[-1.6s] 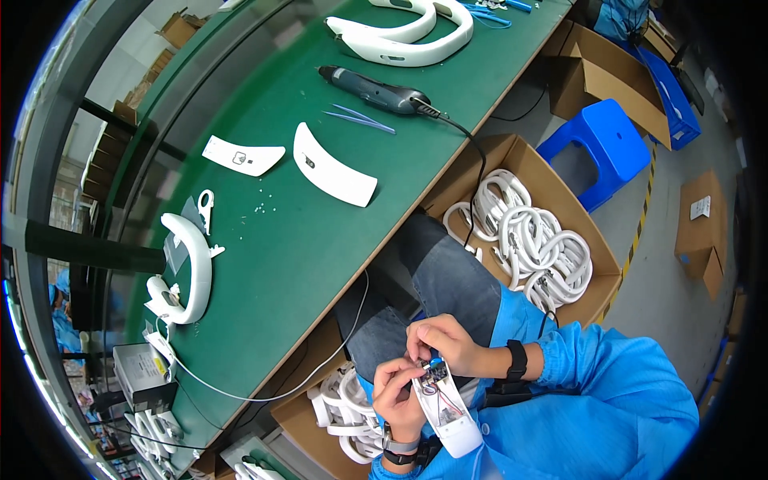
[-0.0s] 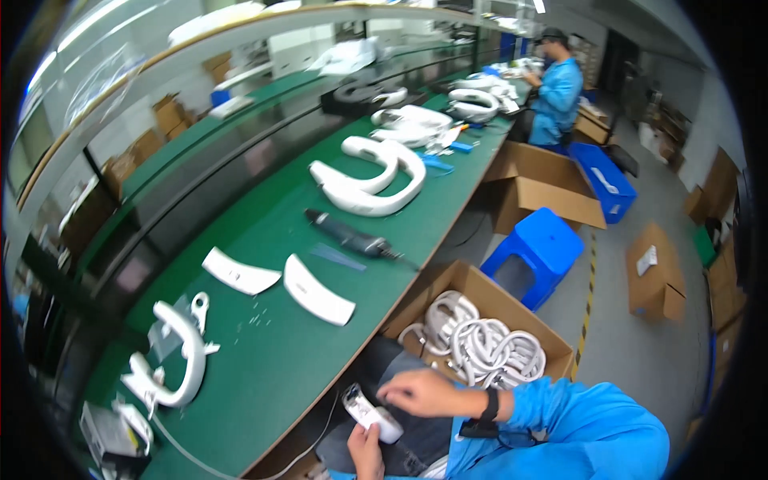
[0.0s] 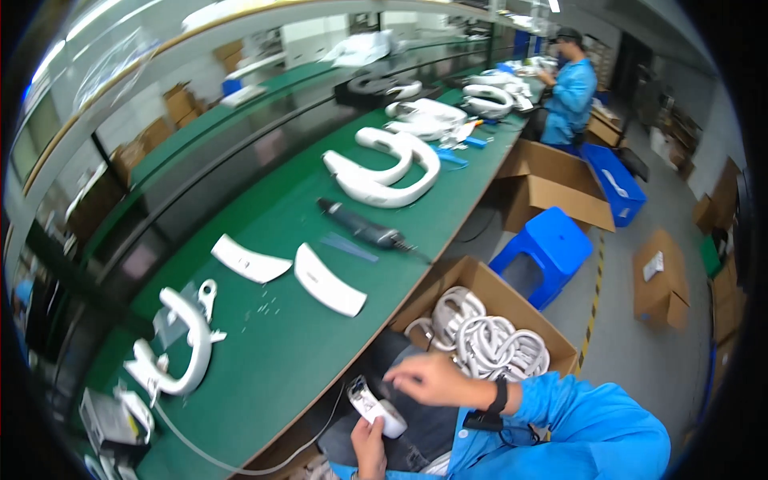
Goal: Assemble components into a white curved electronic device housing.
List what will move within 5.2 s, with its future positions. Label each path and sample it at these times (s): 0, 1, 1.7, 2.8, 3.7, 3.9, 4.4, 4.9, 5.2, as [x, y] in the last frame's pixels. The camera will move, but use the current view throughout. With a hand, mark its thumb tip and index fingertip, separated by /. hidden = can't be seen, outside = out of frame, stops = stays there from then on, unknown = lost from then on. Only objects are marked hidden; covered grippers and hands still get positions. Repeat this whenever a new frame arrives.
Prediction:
white U-shaped neck device housing: [368, 406] [386, 399] [383, 391] [395, 368] [402, 370] [408, 366] [407, 357] [394, 387] [398, 388]
white curved cover with slot: [326, 286] [450, 339] [400, 380] [417, 375] [422, 378] [427, 372] [428, 369] [419, 396] [421, 396]
left hand: [382, 419]/[381, 410] [405, 418]/[405, 409] [415, 418]/[406, 405] [431, 413]/[421, 402] [441, 408]/[435, 406] [446, 406]/[432, 400] [451, 409]/[435, 399] [357, 369]/[377, 351] [356, 372]/[373, 361]
right hand: [399, 380]/[390, 378] [451, 375]/[446, 361] [411, 395]/[402, 381] [432, 395]/[425, 364] [431, 383]/[416, 379] [435, 382]/[419, 383] [436, 386]/[422, 375] [435, 407]/[419, 412] [432, 394]/[422, 408]

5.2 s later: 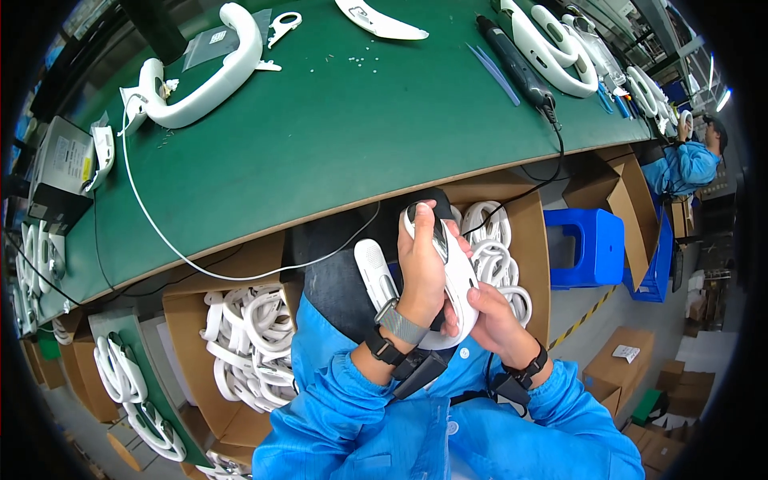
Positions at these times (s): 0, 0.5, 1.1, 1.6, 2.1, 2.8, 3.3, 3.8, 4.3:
white U-shaped neck device housing: [444, 254] [418, 252] [356, 298] [346, 296] [352, 295] [364, 286] [374, 284] [375, 280] [431, 275]
white curved cover with slot: [460, 282] [437, 278] [353, 288] [344, 285] [350, 283] [362, 268] [374, 262] [373, 267] [447, 273]
left hand: [416, 203]/[435, 205] [391, 201]/[419, 202] [341, 268]/[353, 241] [332, 257]/[343, 237] [337, 222]/[358, 220] [351, 197]/[374, 220] [364, 210]/[384, 227] [360, 203]/[380, 224] [381, 205]/[393, 210]
right hand: [475, 287]/[448, 296] [451, 309]/[426, 311] [372, 343]/[389, 328] [367, 344]/[388, 332] [373, 343]/[383, 322] [361, 273]/[344, 268] [377, 304]/[362, 306] [399, 340]/[410, 325] [489, 315]/[442, 309]

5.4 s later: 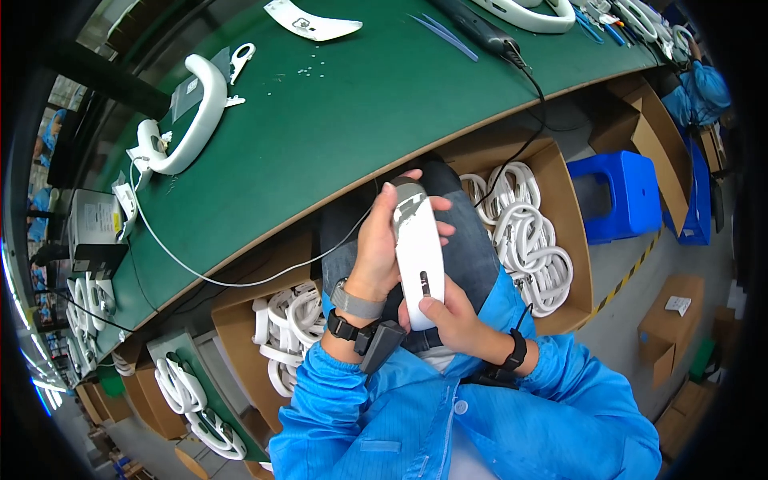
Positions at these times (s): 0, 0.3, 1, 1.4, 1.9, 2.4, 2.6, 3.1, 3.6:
white U-shaped neck device housing: [415, 234] [448, 216] [462, 226] [465, 228] [468, 229] [467, 229] [468, 229] [469, 230] [463, 227]
white curved cover with slot: [420, 264] [447, 244] [455, 255] stops
left hand: [384, 184]/[421, 175] [407, 252]/[414, 232] [426, 275]/[442, 234] stops
right hand: [420, 300]/[405, 280] [427, 272]/[420, 241] [408, 291]/[419, 246] [409, 291]/[420, 248] [412, 294]/[426, 244] unknown

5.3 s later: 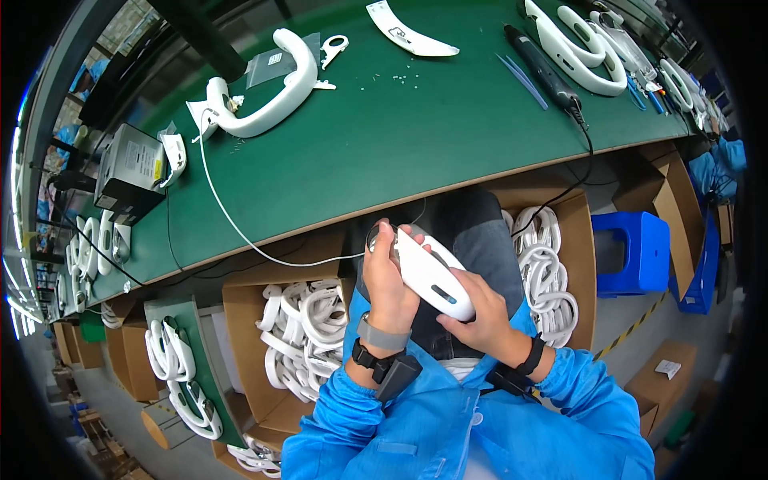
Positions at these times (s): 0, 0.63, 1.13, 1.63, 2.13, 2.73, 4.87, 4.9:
white U-shaped neck device housing: [427, 259] [441, 259] [423, 263] [423, 265] [435, 271] [444, 266] [460, 356] [459, 356]
white curved cover with slot: [432, 278] [440, 288] [440, 276] [436, 279] [445, 275] [494, 332] [486, 155] [486, 155]
left hand: [383, 224]/[391, 223] [401, 226]/[409, 222] [392, 229]/[397, 228] [388, 233]/[395, 234] [392, 222]/[402, 224] [388, 212]/[397, 211] [449, 313]/[439, 304] [449, 313]/[439, 305]
right hand: [438, 317]/[451, 271] [447, 339]/[440, 315] [440, 311]/[450, 263] [437, 303]/[444, 260] [453, 316]/[460, 267] [487, 332]/[506, 296] [453, 324]/[454, 289] [453, 326]/[453, 289]

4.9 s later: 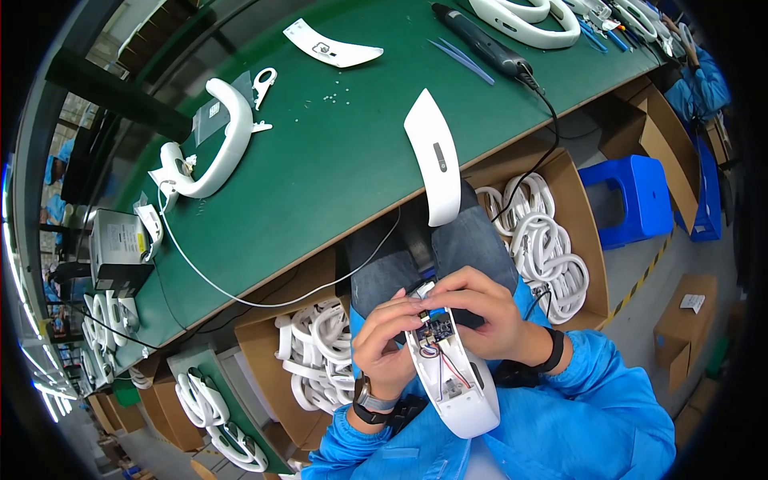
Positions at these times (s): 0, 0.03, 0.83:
white U-shaped neck device housing: [449, 366] [448, 366] [468, 382]
left hand: [432, 325]/[419, 319] [432, 325]/[419, 320] [456, 346]/[430, 335]
right hand: [437, 336]/[427, 304] [437, 338]/[426, 304] [479, 360]/[454, 333]

